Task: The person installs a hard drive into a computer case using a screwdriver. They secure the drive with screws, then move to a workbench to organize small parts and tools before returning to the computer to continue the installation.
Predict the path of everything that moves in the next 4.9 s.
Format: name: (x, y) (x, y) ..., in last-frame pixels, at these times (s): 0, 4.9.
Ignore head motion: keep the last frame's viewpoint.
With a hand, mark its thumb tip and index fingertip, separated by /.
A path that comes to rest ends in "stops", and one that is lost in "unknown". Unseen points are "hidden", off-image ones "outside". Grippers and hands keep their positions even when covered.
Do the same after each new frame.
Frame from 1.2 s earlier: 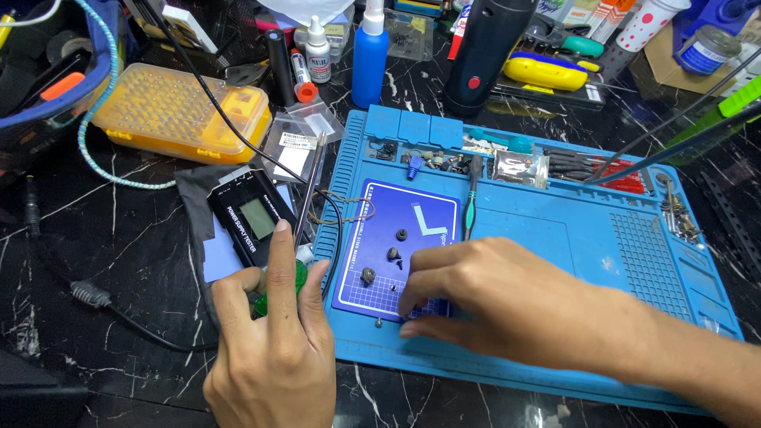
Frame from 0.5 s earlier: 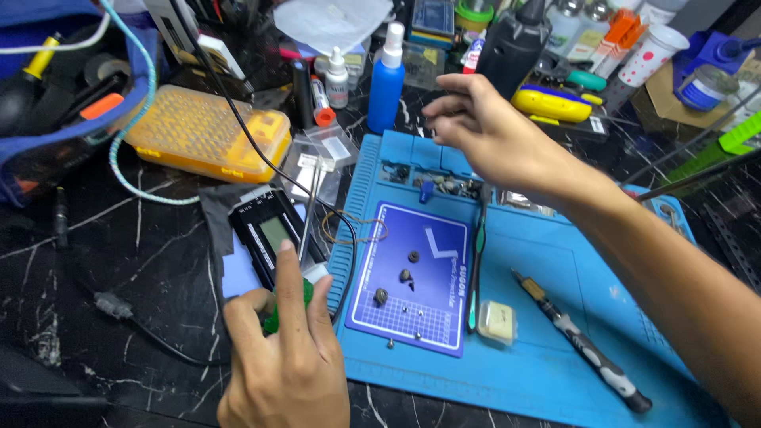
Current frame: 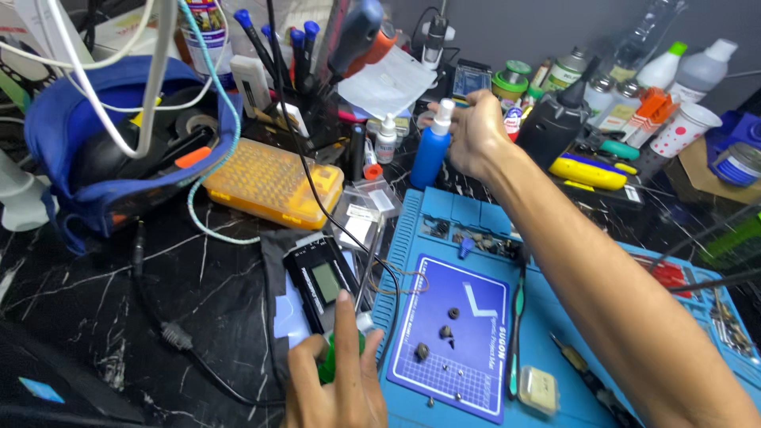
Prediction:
right hand: (470, 93)/(422, 107) (405, 112)/(417, 64)

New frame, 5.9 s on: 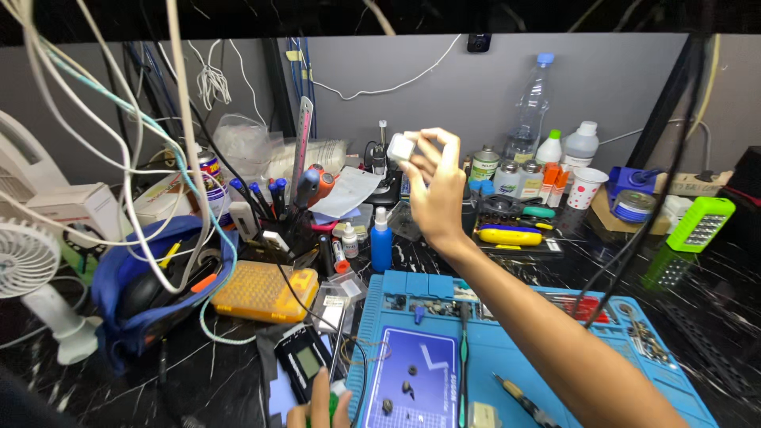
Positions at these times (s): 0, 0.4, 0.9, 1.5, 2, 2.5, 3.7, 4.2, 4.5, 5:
green and black screwdriver: (332, 395) (337, 406) outside (474, 419) outside outside stops
small clear plastic screw box: (401, 147) (452, 318) outside outside outside outside outside outside stops
left hand: (349, 399)/(325, 371) (362, 416)/(324, 402) outside outside/(473, 416) outside outside outside outside outside outside
right hand: (402, 166)/(420, 139) (469, 346)/(496, 301) outside outside outside outside outside outside outside outside

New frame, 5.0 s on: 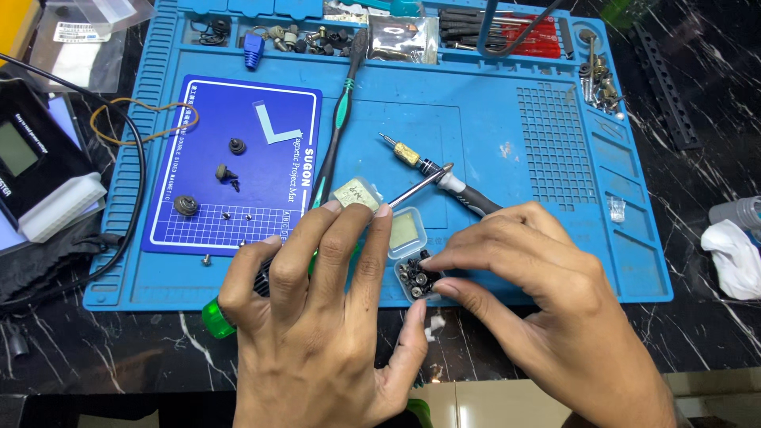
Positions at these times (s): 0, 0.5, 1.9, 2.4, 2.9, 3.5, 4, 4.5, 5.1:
small clear plastic screw box: (415, 269) (410, 264) (425, 285) stops
right hand: (436, 289)/(425, 263) (432, 283)/(420, 262) (446, 262)/(404, 262) (436, 271)/(369, 268) (434, 274)/(401, 278) (447, 271)/(417, 268) (447, 254)/(431, 254) (419, 282)/(424, 264) (430, 266)/(440, 266)

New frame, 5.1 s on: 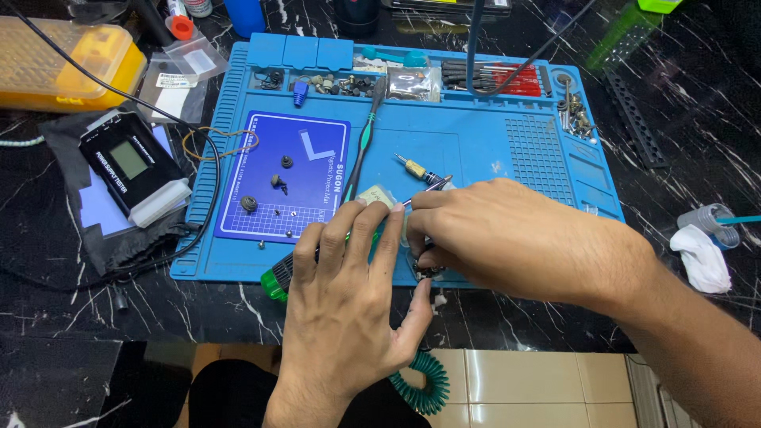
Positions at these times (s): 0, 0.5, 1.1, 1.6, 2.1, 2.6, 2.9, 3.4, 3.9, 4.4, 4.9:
green and black screwdriver: (372, 227) (372, 227) (372, 227) (372, 227) (372, 227) (372, 227) (372, 227) (372, 227) (372, 227) (364, 202) (246, 220)
small metal screw: hidden hidden hidden hidden hidden (422, 244) (418, 243) (417, 241) (326, 312) outside outside
left hand: (427, 285)/(398, 210) (426, 285)/(398, 209) (425, 286)/(397, 210) (425, 286)/(396, 213) (428, 278)/(402, 205) (421, 255)/(413, 239) (420, 248)/(420, 244) (413, 243)/(416, 238) (317, 336)/(316, 366) outside outside
right hand: (432, 256)/(440, 258) (432, 254)/(447, 256) (438, 256)/(440, 260) (437, 261)/(438, 261) (434, 253)/(451, 251) (432, 242)/(425, 236) (428, 242)/(425, 240) (425, 241)/(423, 234) (351, 286)/(330, 253) (341, 269)/(295, 228) outside/(113, 227)

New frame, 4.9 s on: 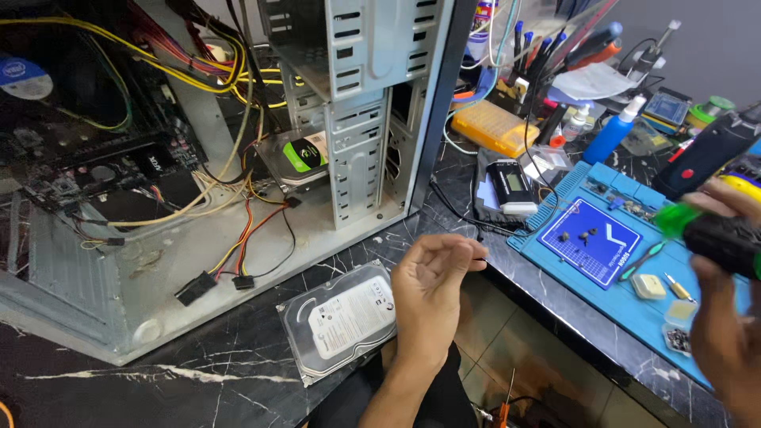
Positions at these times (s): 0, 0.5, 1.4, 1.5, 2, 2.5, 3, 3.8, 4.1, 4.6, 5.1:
green and black screwdriver: (678, 221) (554, 277) (484, 311) (482, 309) (478, 300) (466, 297) (476, 269) (419, 238) (422, 247) (439, 262) (421, 261)
small metal screw: (485, 260) (443, 240) (426, 230) (424, 228) (422, 220) (429, 219) (474, 170) (426, 152) (420, 158) (435, 160) (411, 165)
silver hard drive with white label: (341, 320) (341, 320) (341, 320) (341, 320) (357, 312) (362, 308) (393, 297) (319, 272) (256, 234) (264, 208) (276, 195)
left hand: (468, 244)/(467, 244) (439, 239)/(436, 236) (422, 233)/(434, 219) (426, 236)/(435, 217) (384, 360)/(339, 261) (380, 358)/(336, 239) (409, 354)/(356, 223) (303, 282)/(297, 267) (244, 243)/(244, 233) (253, 209)/(249, 210) (267, 193)/(267, 191)
right hand: (698, 250)/(707, 192) (626, 303)/(628, 286) (501, 342)/(491, 298) (500, 340)/(489, 300) (504, 343)/(488, 299) (477, 355)/(469, 291) (454, 300)/(445, 283) (370, 267)/(389, 270) (375, 268)/(384, 280) (384, 294)/(398, 292) (374, 291)/(387, 282)

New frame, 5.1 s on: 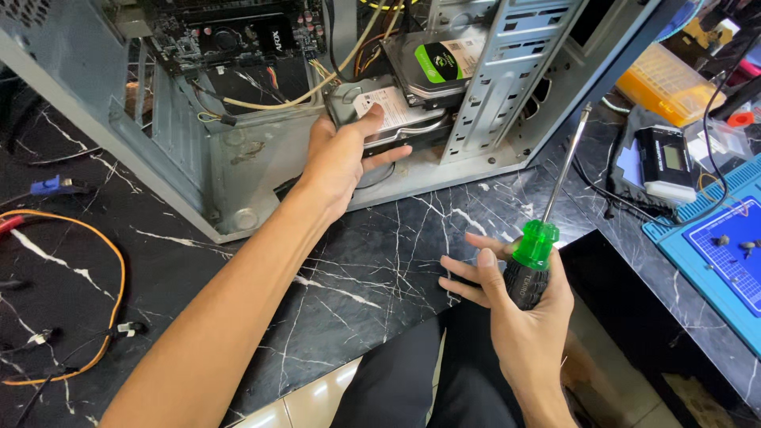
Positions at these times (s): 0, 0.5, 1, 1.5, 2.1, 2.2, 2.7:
green and black screwdriver: (541, 231) (539, 228) (551, 228) (542, 228) (536, 241) (530, 241) (512, 228)
small metal screw: (587, 107) (580, 106) (593, 107) (578, 106) (501, 144) (486, 151) (466, 140)
silver hard drive with white label: (388, 114) (408, 112) (419, 117) (430, 121) (435, 121) (437, 125) (433, 130)
left hand: (383, 109)/(380, 108) (413, 115)/(410, 91) (417, 120)/(415, 103) (442, 116)/(445, 98) (447, 114)/(450, 97) (450, 113)/(453, 98) (443, 117)/(432, 120)
right hand: (486, 251)/(500, 244) (488, 247)/(498, 243) (498, 250)/(510, 245) (493, 253)/(503, 246) (530, 266)/(524, 251) (525, 263)/(520, 246) (506, 250)/(505, 238)

